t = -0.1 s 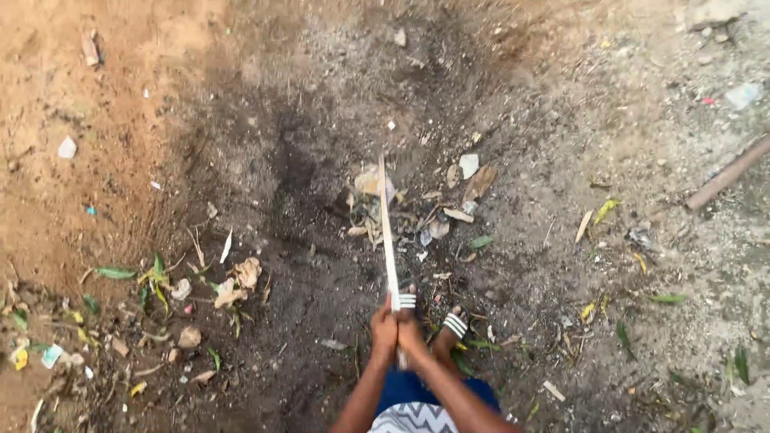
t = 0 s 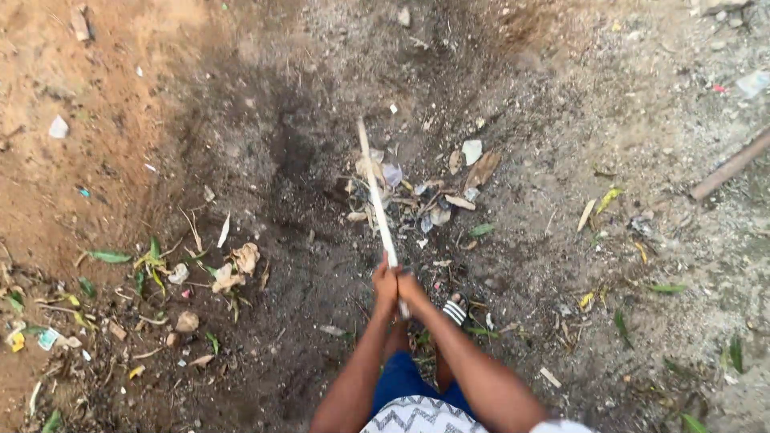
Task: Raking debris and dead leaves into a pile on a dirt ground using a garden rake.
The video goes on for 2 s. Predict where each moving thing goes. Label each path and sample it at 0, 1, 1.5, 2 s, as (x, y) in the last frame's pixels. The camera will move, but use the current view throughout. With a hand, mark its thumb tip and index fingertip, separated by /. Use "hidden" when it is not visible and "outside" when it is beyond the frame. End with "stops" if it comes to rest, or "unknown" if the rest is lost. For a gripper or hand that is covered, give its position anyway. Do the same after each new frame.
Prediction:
wooden-handled garden rake: (380, 216) (412, 165) (417, 240) (475, 131)
pile of dead leaves and litter: (390, 192) (401, 185) (415, 177) (425, 153)
left hand: (394, 266)/(390, 252) (431, 210)/(416, 195) (434, 289)/(423, 270) (473, 177)/(467, 163)
right hand: (390, 273)/(390, 281) (424, 221)/(421, 225) (436, 301)/(426, 303) (464, 190)/(455, 201)

